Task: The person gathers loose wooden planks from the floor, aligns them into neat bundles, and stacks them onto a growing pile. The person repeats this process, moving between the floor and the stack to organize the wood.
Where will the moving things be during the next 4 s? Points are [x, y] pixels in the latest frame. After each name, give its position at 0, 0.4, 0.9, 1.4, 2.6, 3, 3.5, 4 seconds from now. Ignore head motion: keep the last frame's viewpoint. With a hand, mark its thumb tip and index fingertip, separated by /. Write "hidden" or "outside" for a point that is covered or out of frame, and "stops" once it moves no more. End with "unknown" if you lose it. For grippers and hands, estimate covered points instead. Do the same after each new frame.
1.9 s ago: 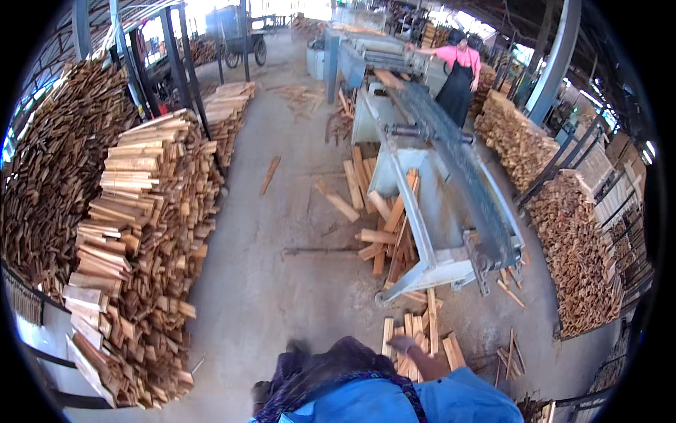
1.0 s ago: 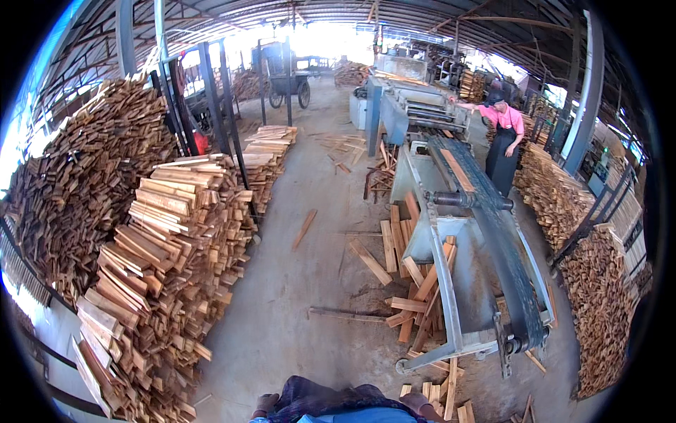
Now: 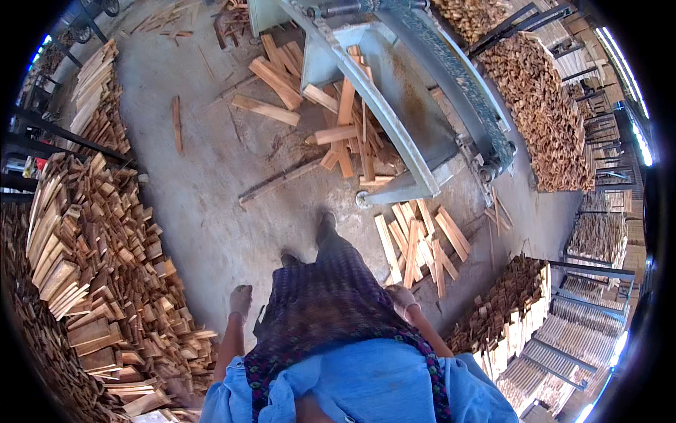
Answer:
pair of reddish wooden planks: hidden [363, 111] [363, 111] [363, 93] [293, 152] [271, 163] stops
long orange plank: [348, 97] [348, 97] [348, 97] [348, 97] [348, 97] [348, 96] [285, 150] [274, 171]
left hand: [249, 287]/[252, 290] [247, 291]/[249, 291] [254, 249]/[249, 249] [309, 198]/[302, 194] [292, 183]/[282, 184] [303, 182]/[295, 183] [287, 180]/[280, 182] [333, 153]/[319, 143]
right hand: [384, 291]/[384, 293] [372, 232]/[377, 236] [355, 187]/[365, 184] [357, 134]/[372, 133] [293, 165]/[299, 167] [340, 107]/[354, 103] [284, 150]/[293, 144] [367, 149]/[381, 144]

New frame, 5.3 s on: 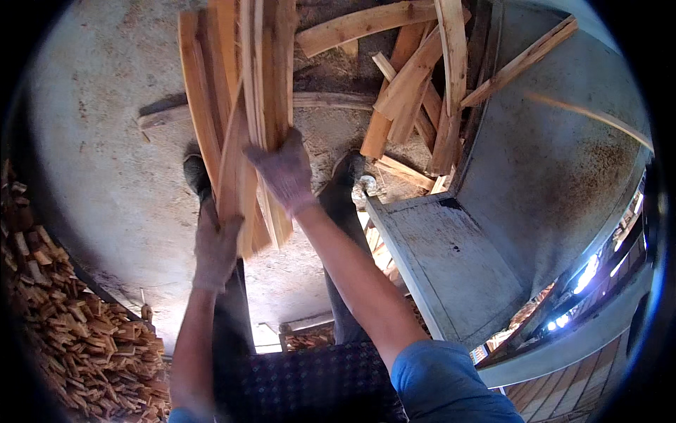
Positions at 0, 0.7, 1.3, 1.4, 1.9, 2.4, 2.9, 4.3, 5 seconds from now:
pale flat plank: [235, 164] [218, 82] stops
bunch of narrow wooden strips: [269, 106] [308, 92] [308, 92] [308, 92] [308, 92] [308, 92] [308, 92] hidden hidden
wide knotty plank: [410, 74] [418, 84] [337, 117] [297, 105] [270, 92] stops
pair of short wooden sticks: hidden [448, 97] [448, 97] [448, 97] [429, 91] [415, 97] [389, 59] hidden hidden
long pale plank: [452, 48] [452, 48] [452, 48] [452, 48] [452, 48] [452, 48] [452, 48] [439, 22] [303, 71]
flat orange-brown plank: [389, 100] [389, 100] [389, 100] [389, 100] [389, 100] [389, 100] [389, 100] [389, 100] [395, 79]
left hand: [238, 219]/[221, 198] [358, 145]/[333, 122] [300, 188]/[293, 180] [262, 198]/[258, 187] [271, 217]/[250, 185] [289, 249]/[266, 221] [307, 235]/[292, 210] [285, 228]/[277, 230] [288, 215]/[283, 215]
right hand: [249, 149]/[281, 134] [405, 102]/[420, 117] [295, 190]/[315, 185] [261, 200]/[288, 184] [419, 101]/[440, 108] [408, 118]/[419, 118] [371, 118]/[380, 106] [439, 81]/[460, 79] [363, 84]/[386, 91]

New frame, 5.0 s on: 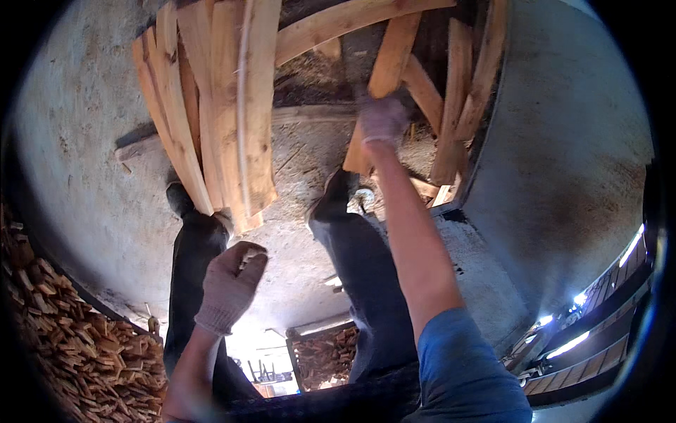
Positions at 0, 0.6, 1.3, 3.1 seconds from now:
flat orange-brown plank: [386, 85] [361, 90] [351, 78] [351, 78]
broad tan plank: [349, 19] [349, 19] [359, 1] [225, 129]
left hand: [266, 258]/[263, 255] [253, 263]/[252, 257] [235, 295]/[227, 270] [256, 266]/[252, 249]
right hand: [349, 93]/[377, 97] [357, 65]/[381, 75] outside/[400, 13] [440, 105]/[468, 105]

